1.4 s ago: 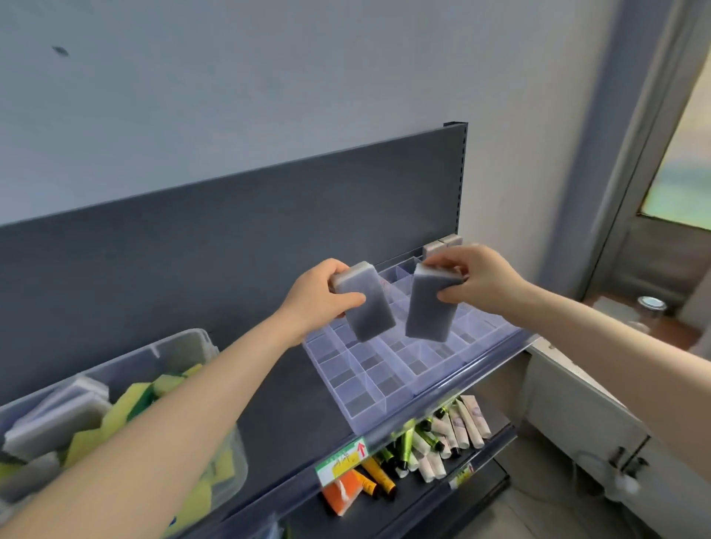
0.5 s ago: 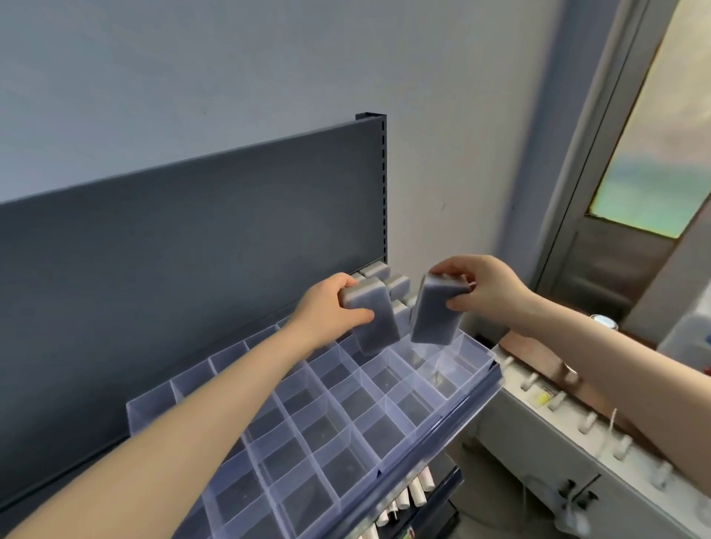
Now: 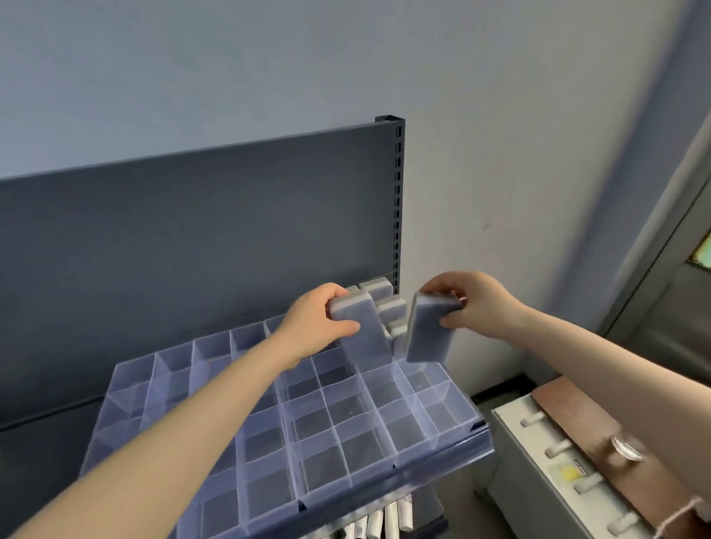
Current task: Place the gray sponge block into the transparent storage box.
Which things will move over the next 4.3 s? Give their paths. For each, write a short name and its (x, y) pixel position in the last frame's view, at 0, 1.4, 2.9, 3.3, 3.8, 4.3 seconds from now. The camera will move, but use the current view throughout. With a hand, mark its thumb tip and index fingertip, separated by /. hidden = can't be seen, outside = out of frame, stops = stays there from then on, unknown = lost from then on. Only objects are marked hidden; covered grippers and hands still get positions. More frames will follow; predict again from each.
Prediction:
gray sponge block: (362, 329) (389, 365) (391, 376) stops
gray sponge block: (430, 328) (428, 358) hidden (423, 364) stops
left hand: (357, 325)/(351, 305) (379, 362)/(377, 327) (235, 395)/(227, 373) outside outside outside
right hand: (449, 324)/(421, 296) (444, 345)/(409, 329) (340, 355)/(320, 333) (150, 409)/(151, 390) outside outside

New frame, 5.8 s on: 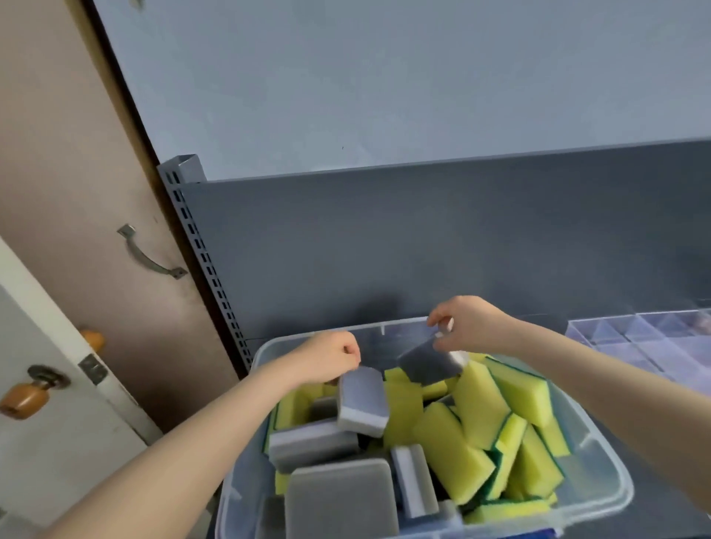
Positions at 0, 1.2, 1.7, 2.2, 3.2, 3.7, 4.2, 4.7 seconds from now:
gray sponge block: (363, 400) (485, 300) outside outside outside outside outside outside
gray sponge block: (429, 360) (574, 310) outside outside outside outside outside outside
left hand: (352, 360)/(359, 367) (477, 281)/(472, 258) outside outside outside outside outside outside
right hand: (437, 339)/(426, 325) (619, 341)/(611, 318) outside outside outside outside outside outside

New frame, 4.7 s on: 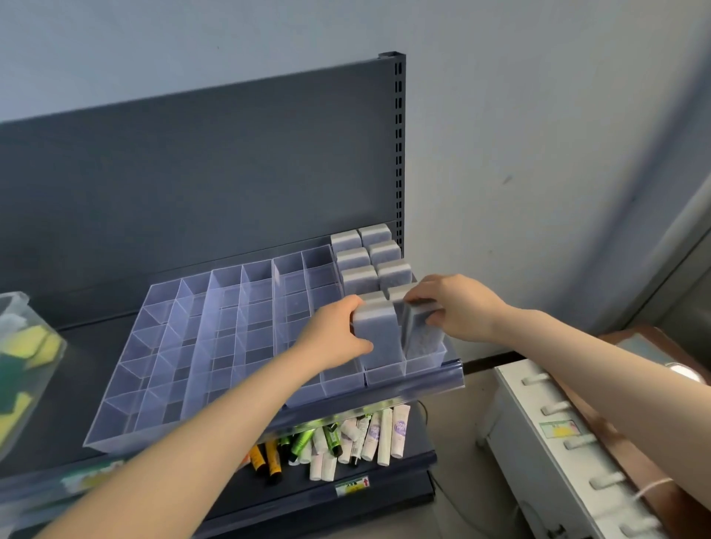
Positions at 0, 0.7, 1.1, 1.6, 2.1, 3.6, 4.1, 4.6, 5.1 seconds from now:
gray sponge block: (422, 329) (414, 341) (419, 338) (424, 333) stops
left hand: (374, 345)/(369, 315) (380, 347)/(382, 321) (387, 346)/(382, 310) (277, 303)/(276, 278) (53, 347)/(55, 325) outside outside outside outside
right hand: (432, 313)/(404, 298) (426, 336)/(399, 321) (424, 333)/(402, 309) (350, 280)/(331, 266) (175, 311)/(173, 289) outside outside outside outside

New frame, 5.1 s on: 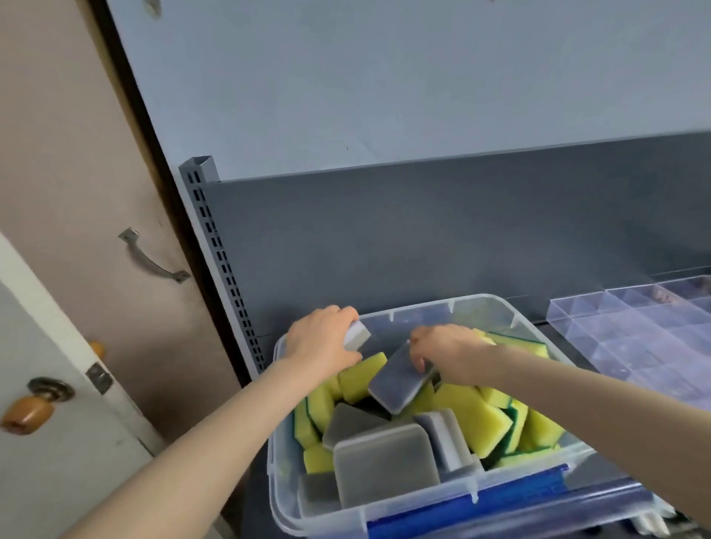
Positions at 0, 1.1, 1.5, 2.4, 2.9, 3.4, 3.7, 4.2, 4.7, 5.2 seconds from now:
gray sponge block: (354, 336) (349, 357) (455, 294) outside outside outside outside outside outside (698, 284)
gray sponge block: (401, 378) (423, 339) (513, 302) outside outside outside outside outside outside outside
left hand: (360, 350)/(355, 320) (358, 347)/(357, 321) (462, 292)/(460, 260) outside outside outside outside outside outside/(702, 258) (698, 287)/(682, 271)
right hand: (441, 360)/(417, 361) (436, 333)/(432, 302) (533, 301)/(527, 262) outside outside outside outside outside outside outside/(706, 272)

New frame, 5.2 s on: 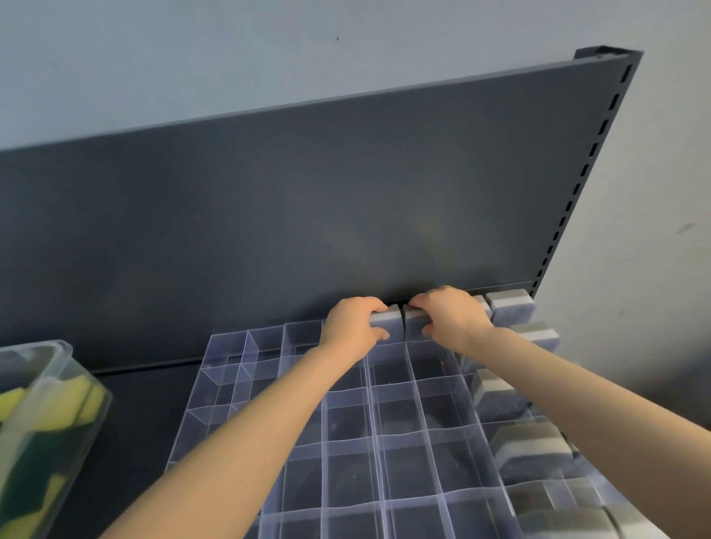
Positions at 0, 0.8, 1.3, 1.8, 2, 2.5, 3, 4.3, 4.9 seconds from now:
left hand: (385, 330)/(383, 304) (312, 333)/(313, 301) (75, 409)/(89, 372) outside outside outside outside outside outside
right hand: (429, 321)/(414, 307) (377, 323)/(368, 291) (178, 408)/(191, 367) outside outside outside outside outside outside

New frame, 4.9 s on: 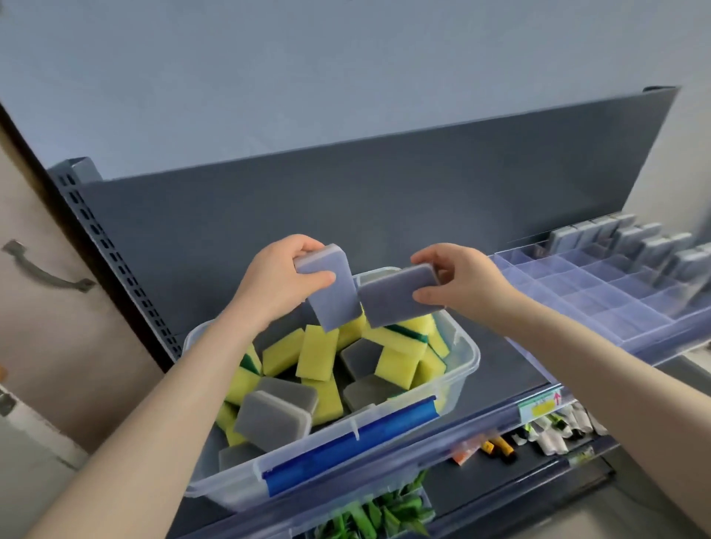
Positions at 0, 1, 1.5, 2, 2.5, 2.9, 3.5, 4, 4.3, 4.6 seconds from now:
gray sponge block: (330, 287) (578, 272) (621, 252) (597, 225) (598, 220) (596, 232) (594, 241) (592, 247) (594, 246) (601, 243)
gray sponge block: (399, 296) (652, 286) (685, 278) (645, 229) (621, 221) (617, 230) (610, 239) (608, 243) (609, 242) (619, 238)
left hand: (328, 274)/(324, 249) (569, 266)/(562, 247) (616, 246)/(607, 227) (593, 224)/(590, 208) (594, 220)/(589, 205) (591, 232)/(584, 217) (591, 242)/(580, 229) (588, 250)/(579, 241) (589, 248)/(580, 238) (594, 236)/(579, 221)
right hand: (414, 294)/(409, 262) (671, 284)/(662, 254) (700, 278)/(693, 253) (663, 229)/(650, 209) (633, 217)/(611, 205) (623, 221)/(598, 217) (616, 231)/(591, 231) (611, 239)/(589, 237) (611, 240)/(592, 235) (613, 231)/(596, 217)

